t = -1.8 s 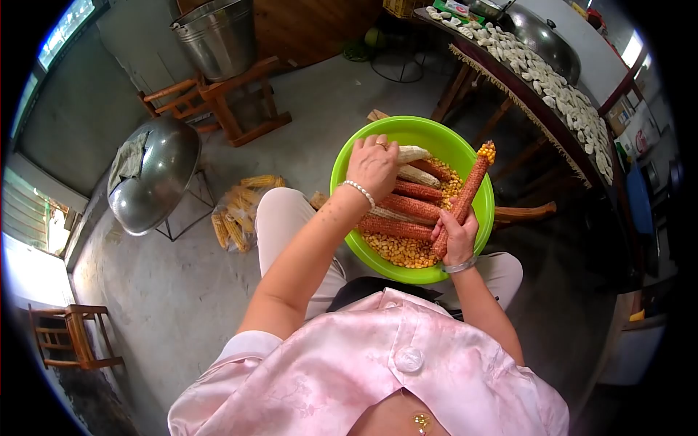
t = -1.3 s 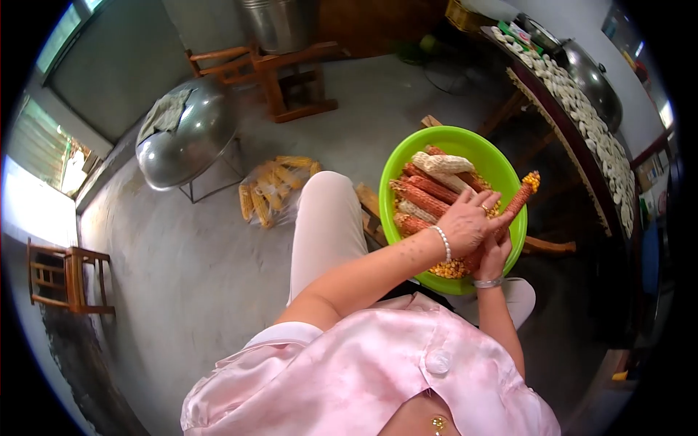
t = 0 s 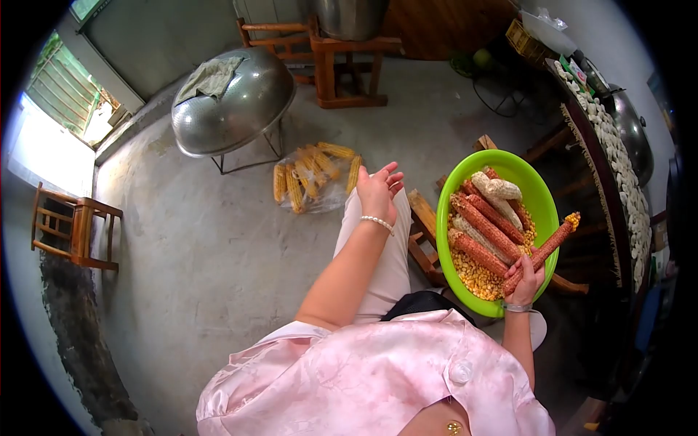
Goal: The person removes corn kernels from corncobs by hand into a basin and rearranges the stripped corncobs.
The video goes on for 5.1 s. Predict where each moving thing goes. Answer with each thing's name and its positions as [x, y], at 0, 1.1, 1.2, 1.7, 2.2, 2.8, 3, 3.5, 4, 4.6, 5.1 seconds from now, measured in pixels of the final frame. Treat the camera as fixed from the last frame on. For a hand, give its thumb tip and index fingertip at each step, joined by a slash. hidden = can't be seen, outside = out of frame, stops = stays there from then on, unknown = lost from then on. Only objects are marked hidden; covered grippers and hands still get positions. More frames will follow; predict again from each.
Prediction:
red corncob with yellow kernels at its tip: [542, 253] hidden hidden [542, 253] [542, 252] [544, 252] [548, 225] [565, 242] [562, 243] stops
white stripped corncob: [499, 187] [499, 187] [499, 187] [499, 187] [499, 187] [499, 187] [499, 187] [499, 187] [505, 176] [496, 166] [496, 166]
white stripped corncob: [499, 204] [499, 204] [499, 204] [499, 204] [499, 204] [499, 204] [499, 204] [499, 204] [506, 206] [516, 215] [516, 215]
red stripped corncob: [484, 227] [484, 227] [484, 227] [484, 227] [484, 227] [484, 227] [484, 227] [525, 247] [519, 248] [520, 249] [541, 212]
red stripped corncob: [494, 216] [494, 216] [494, 216] [494, 216] [494, 216] [494, 216] [494, 216] [527, 234] [527, 239] [530, 240] [523, 179]
red stripped corncob: [478, 253] [478, 253] [478, 253] [478, 253] [478, 253] [478, 253] [478, 253] [478, 253] [478, 253] [510, 261] [501, 237]
left hand: [384, 168]/[360, 168] [349, 172]/[328, 177] [346, 173]/[325, 177] [333, 177]/[323, 173] [433, 160]/[430, 143] [526, 247]/[533, 242] [521, 232]/[532, 220] [495, 267]/[522, 229] [487, 256]/[526, 230] [497, 252]/[525, 235] [529, 217]/[545, 202]

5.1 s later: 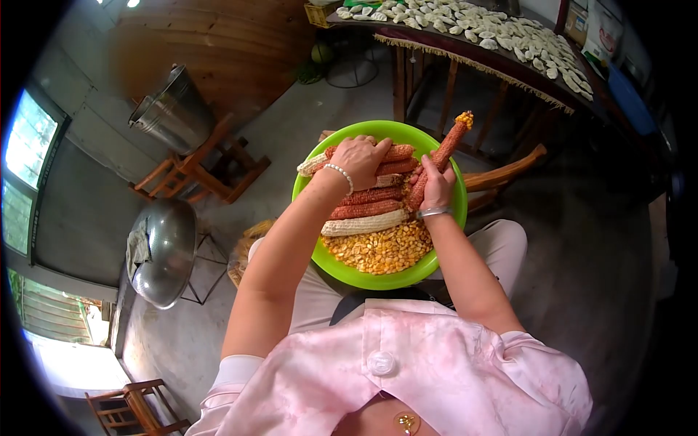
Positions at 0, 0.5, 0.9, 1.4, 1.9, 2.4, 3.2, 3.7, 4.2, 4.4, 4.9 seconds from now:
red corncob with yellow kernels at its tip: [440, 160] [438, 160] [437, 161] [448, 161] [426, 157] [406, 164] [398, 167] [393, 168] [371, 185] [366, 191] [360, 204]
white stripped corncob: [315, 163] [315, 163] [315, 163] [315, 163] [315, 163] [317, 143] [321, 140] [322, 161] stops
white stripped corncob: [383, 180] [383, 180] [383, 180] [362, 180] [341, 181] hidden hidden [317, 184] stops
white stripped corncob: [365, 223] [379, 222] [378, 219] [370, 190] [364, 189] [356, 190] [356, 190] [324, 198] [375, 186] stops
red stripped corncob: [387, 154] [365, 157] [365, 157] [365, 157] [365, 157] [366, 157] [362, 157] [362, 163] stops
red stripped corncob: [336, 152] [353, 146] stops
red stripped corncob: [366, 209] [377, 209] [381, 209] [353, 221] [353, 221] [353, 221] [353, 221] [359, 213] [349, 218] stops
left hand: [378, 170]/[385, 143] [361, 232]/[357, 221] [353, 221]/[357, 209] [343, 199]/[348, 185] [344, 211]/[345, 203] [338, 156]/[328, 136] [349, 169]/[344, 141] [370, 208]/[369, 182] [353, 193]/[350, 190] [337, 187]/[338, 180] [314, 187]/[335, 179]
right hand: [426, 154]/[431, 151] [424, 154]/[428, 151] [423, 155]/[428, 152] [437, 153]/[440, 149] [409, 160]/[412, 152] [391, 174]/[393, 162] unknown

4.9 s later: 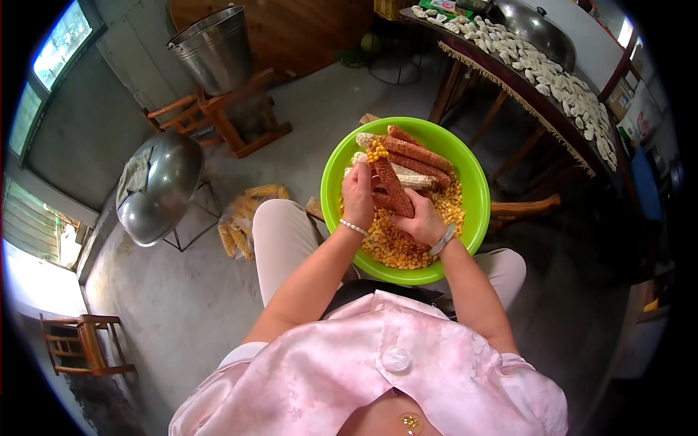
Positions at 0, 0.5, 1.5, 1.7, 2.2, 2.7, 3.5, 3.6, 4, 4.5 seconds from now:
left hand: [361, 161]/[379, 161] [367, 160]/[386, 162] [379, 169]/[386, 160] [371, 164]/[384, 163] [377, 166]/[386, 165] [378, 171]/[386, 164] [381, 167]/[385, 174] [380, 167]/[384, 178] [378, 168]/[382, 182] [379, 174]/[385, 179]

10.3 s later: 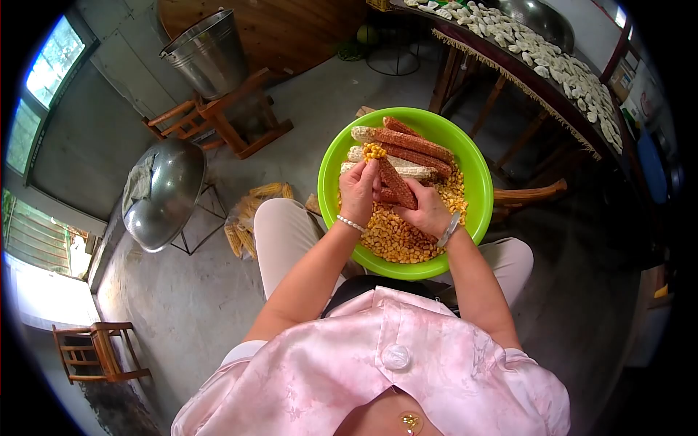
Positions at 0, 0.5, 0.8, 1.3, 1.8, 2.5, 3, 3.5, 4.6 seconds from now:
left hand: [372, 160]/[376, 176] [377, 165]/[378, 175] [381, 165]/[380, 175] [370, 160]/[377, 174] [369, 158]/[377, 176] [385, 167]/[387, 167] [370, 160]/[376, 177] [374, 161]/[376, 177] [363, 155]/[373, 176]

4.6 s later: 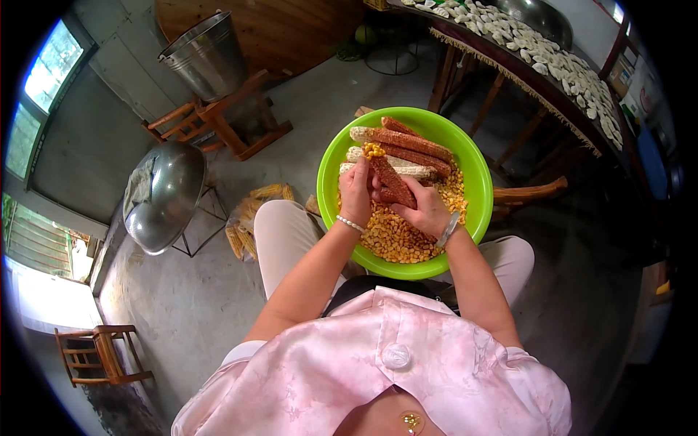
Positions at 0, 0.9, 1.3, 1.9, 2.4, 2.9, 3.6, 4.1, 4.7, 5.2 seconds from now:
left hand: [361, 155]/[372, 176] [371, 162]/[374, 179] [380, 165]/[382, 174] [380, 166]/[383, 154] [367, 159]/[378, 160] [369, 161]/[379, 155] [370, 163]/[380, 158] [372, 165]/[381, 157] [369, 161]/[383, 158] [378, 165]/[384, 158]

